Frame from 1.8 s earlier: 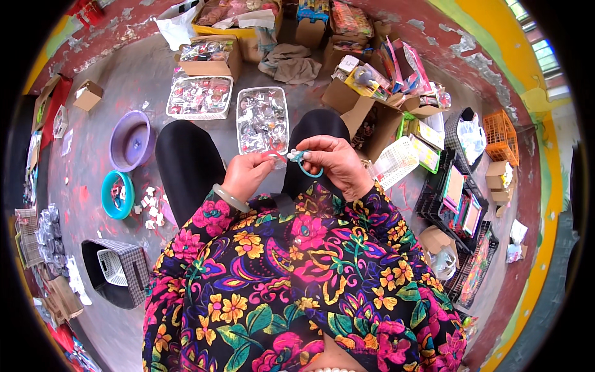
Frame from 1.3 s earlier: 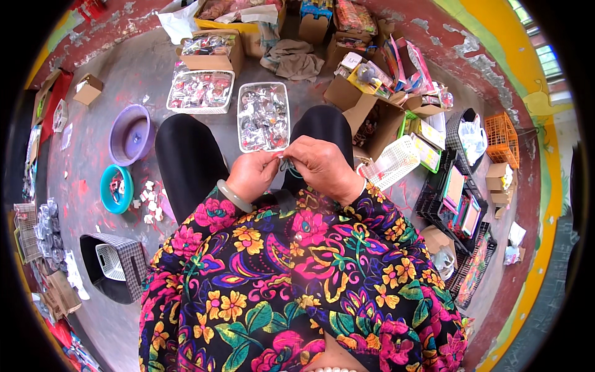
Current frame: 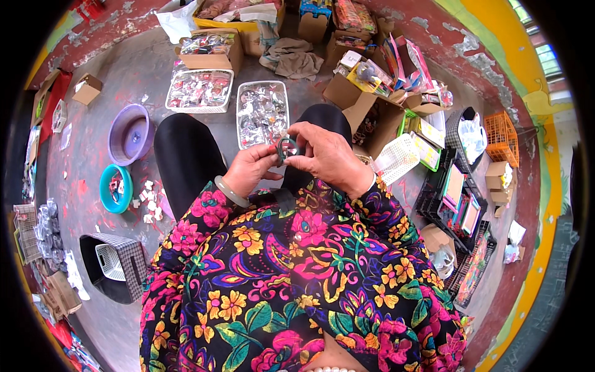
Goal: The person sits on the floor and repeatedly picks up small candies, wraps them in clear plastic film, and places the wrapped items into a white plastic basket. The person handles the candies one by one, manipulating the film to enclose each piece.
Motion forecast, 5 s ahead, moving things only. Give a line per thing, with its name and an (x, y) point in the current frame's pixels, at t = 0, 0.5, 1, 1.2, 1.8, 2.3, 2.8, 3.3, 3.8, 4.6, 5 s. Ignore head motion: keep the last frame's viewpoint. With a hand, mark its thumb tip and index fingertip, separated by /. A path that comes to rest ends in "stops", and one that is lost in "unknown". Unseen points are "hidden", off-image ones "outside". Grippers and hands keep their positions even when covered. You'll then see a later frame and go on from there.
teal hair tie with charm: (286, 151) (290, 158) (292, 157) (287, 166) (281, 156) (283, 160) (281, 157) (277, 163) (271, 151) (269, 146) (275, 151)
clear plastic bag with red strip: (275, 160) (278, 160) (279, 161) (278, 164) (278, 156) (279, 158) (277, 157) (275, 159) (270, 147) (268, 140) (274, 142)
left hand: (276, 157)/(285, 150) (273, 154)/(285, 151) (275, 153)/(287, 151) (276, 155)/(288, 154) (268, 147)/(281, 147) (270, 149)/(284, 148) (269, 146)/(281, 145) (269, 146)/(283, 147) (258, 135)/(273, 131) (252, 127)/(269, 121) (258, 130)/(274, 123)
right hand: (296, 153)/(291, 140) (301, 154)/(290, 148) (296, 156)/(289, 148) (292, 165)/(280, 155) (297, 154)/(287, 143) (299, 154)/(288, 147) (287, 154)/(284, 143) (285, 152)/(278, 148) (295, 145)/(283, 131) (292, 135)/(291, 127) (289, 137)/(287, 138)

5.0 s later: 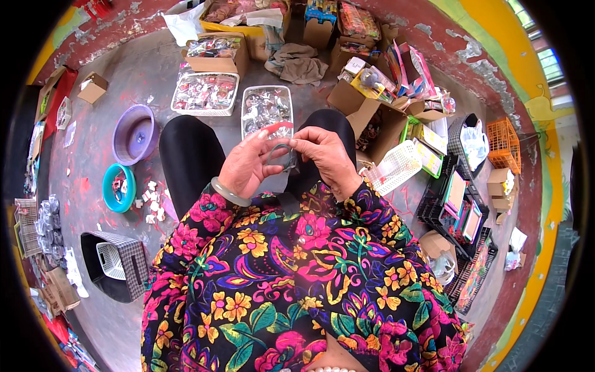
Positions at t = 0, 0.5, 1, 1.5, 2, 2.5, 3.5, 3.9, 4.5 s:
teal hair tie with charm: (280, 155) (285, 158) (283, 165) (281, 166) (278, 169) hidden hidden hidden hidden
clear plastic bag with red strip: (279, 147) (281, 144) (281, 153) (279, 153) (281, 159) (284, 176) stops
left hand: (264, 135)/(279, 128) (270, 146)/(277, 143) (266, 141)/(277, 137) (267, 142)/(279, 140) (276, 147)/(287, 143) (285, 160)/(294, 155) stops
right hand: (294, 142)/(292, 143) (297, 138)/(296, 140) (293, 148)/(287, 149) (299, 148)/(295, 154) (304, 149)/(301, 142) (294, 156)/(294, 150) (292, 157)/(297, 154) stops

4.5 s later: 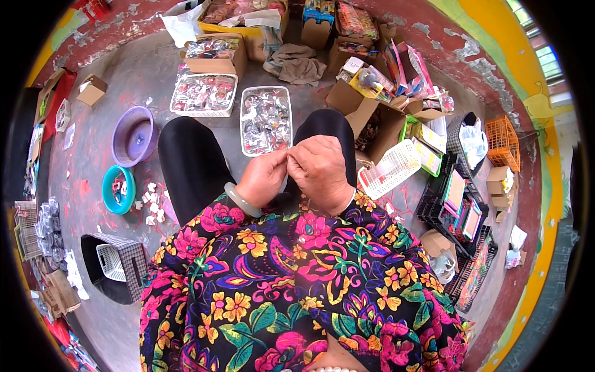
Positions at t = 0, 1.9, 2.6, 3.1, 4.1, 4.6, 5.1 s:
teal hair tie with charm: hidden hidden (269, 168) (270, 168) (298, 174) (297, 178) (298, 181)
clear plastic bag with red strip: (284, 180) hidden (270, 164) (270, 164) (297, 168) (296, 171) (298, 175)
right hand: (294, 157)/(298, 157) (385, 226)/(389, 231) (396, 225)/(386, 228) (402, 205)/(394, 209) (310, 157)/(305, 153) (312, 158)/(305, 150) (312, 162)/(305, 160)

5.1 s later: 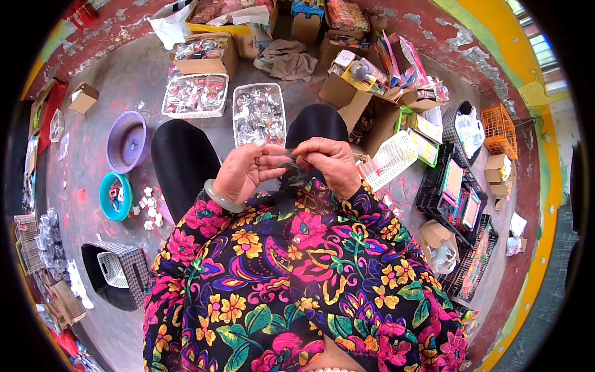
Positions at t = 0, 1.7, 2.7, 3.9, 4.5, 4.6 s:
teal hair tie with charm: (292, 174) hidden (275, 123) hidden hidden hidden
clear plastic bag with red strip: (292, 168) (289, 179) (273, 123) hidden hidden hidden
left hand: (264, 147)/(278, 146) (281, 179)/(283, 171) (268, 119)/(267, 117) (255, 107)/(260, 109) (244, 154)/(248, 165) (245, 152)/(248, 163)
right hand: (305, 154)/(298, 153) (298, 179)/(295, 174) (311, 151)/(307, 144) (317, 164)/(317, 160) (370, 178)/(369, 180) (365, 175)/(366, 178)

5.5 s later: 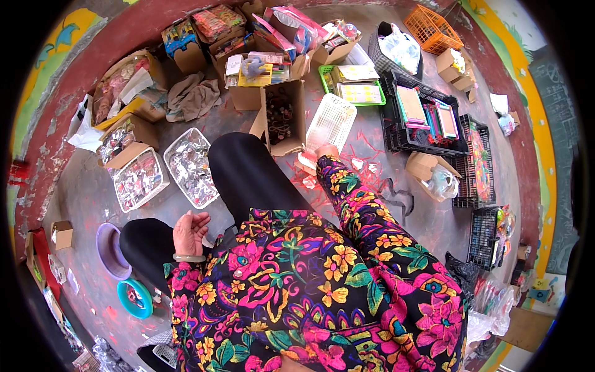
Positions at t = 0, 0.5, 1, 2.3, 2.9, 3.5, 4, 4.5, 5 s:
clear plastic bag with red strip: (318, 139) (314, 148) (320, 141) (221, 168) (186, 199) (208, 214) (210, 216) (203, 217) (197, 217)
left hand: (186, 214)/(194, 220) (187, 214)/(194, 220) (187, 213)/(194, 219) (205, 217)/(180, 193) (192, 211)/(196, 205) (208, 216)/(199, 199) (210, 218)/(201, 204) (200, 221)/(200, 210) (193, 215)/(197, 209)
right hand: (314, 152)/(317, 150) (320, 159)/(325, 152) (325, 138)/(329, 143) (238, 173)/(245, 180) (207, 192)/(211, 197) (211, 206)/(210, 204) (214, 214)/(213, 210) (212, 219)/(214, 213) (288, 121)/(286, 117)

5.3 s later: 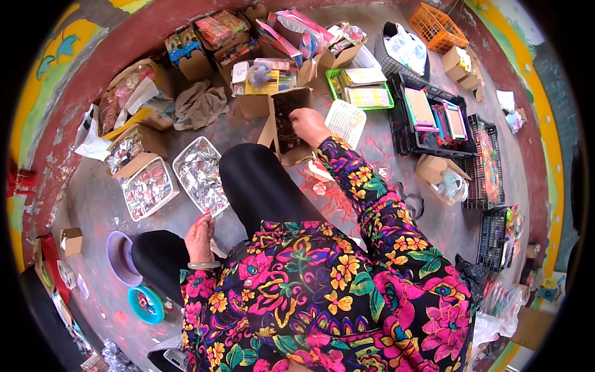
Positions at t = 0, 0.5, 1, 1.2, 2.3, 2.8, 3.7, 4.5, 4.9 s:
clear plastic bag with red strip: (208, 221) (209, 227) (208, 220) (207, 219) (212, 212) (219, 219) (221, 229) (218, 228) (216, 223)
pinkish-brown hair tie with charm: hidden hidden (287, 124) (292, 123) (213, 206) (209, 218) (213, 221) stops
left hand: (202, 223)/(207, 218) (206, 222)/(211, 219) (207, 221)/(212, 217) (206, 219)/(211, 215) (207, 215)/(214, 210) (214, 217)/(217, 208) (217, 218)/(224, 209) (213, 218)/(222, 206) (210, 218)/(218, 205)
right hand: (293, 123)/(290, 119) (283, 134)/(284, 134) (292, 126)/(293, 125) (300, 116)/(300, 114) (224, 200)/(217, 194) (214, 212)/(211, 210) (217, 218)/(211, 217) (220, 219)/(207, 213) (211, 211)/(210, 200)

